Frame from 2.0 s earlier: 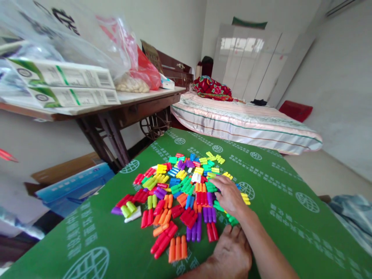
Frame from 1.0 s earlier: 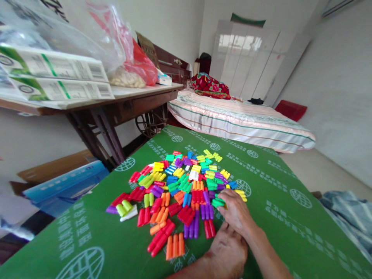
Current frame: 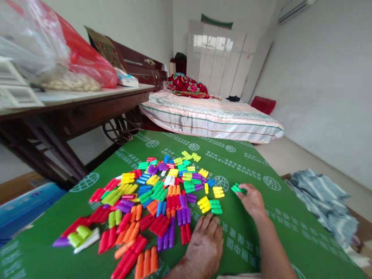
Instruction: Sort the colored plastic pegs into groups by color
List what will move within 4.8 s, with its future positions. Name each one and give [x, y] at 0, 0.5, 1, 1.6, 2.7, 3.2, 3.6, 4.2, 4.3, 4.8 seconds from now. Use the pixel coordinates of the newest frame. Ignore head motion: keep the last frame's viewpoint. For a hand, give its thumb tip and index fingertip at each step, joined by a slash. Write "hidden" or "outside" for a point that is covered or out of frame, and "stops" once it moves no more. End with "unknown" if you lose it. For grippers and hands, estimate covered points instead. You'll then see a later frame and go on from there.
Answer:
green plastic peg cluster: [236, 188] [239, 190] [242, 190] [247, 182] [253, 184] [254, 183] [257, 183] [255, 180] [254, 179] [251, 176]
left hand: [223, 240]/[222, 230] [221, 240]/[222, 232] [245, 232]/[244, 223] [247, 232]/[242, 221] [248, 231]/[243, 221] [249, 232]/[244, 220] [249, 229]/[244, 221] stops
right hand: [238, 191]/[237, 188] [239, 192]/[236, 188] [245, 191]/[241, 187] [251, 184]/[254, 189] [265, 189]/[251, 178] [262, 192]/[254, 189] [272, 190]/[259, 186] [265, 187]/[252, 179] [265, 187]/[254, 180] [253, 180]/[254, 182]

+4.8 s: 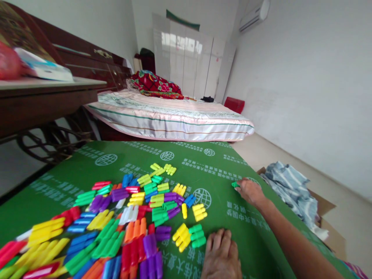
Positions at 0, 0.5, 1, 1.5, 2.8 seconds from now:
green plastic peg cluster: [235, 185] [238, 180] [239, 179] [244, 183] [244, 183]
left hand: [241, 256]/[234, 244] [243, 256]/[235, 245] [243, 261]/[236, 245] [245, 267]/[238, 247] [243, 262]/[238, 245]
right hand: [237, 188]/[238, 189] [240, 182]/[242, 183] [241, 181]/[244, 183] [212, 219]/[209, 215] unknown

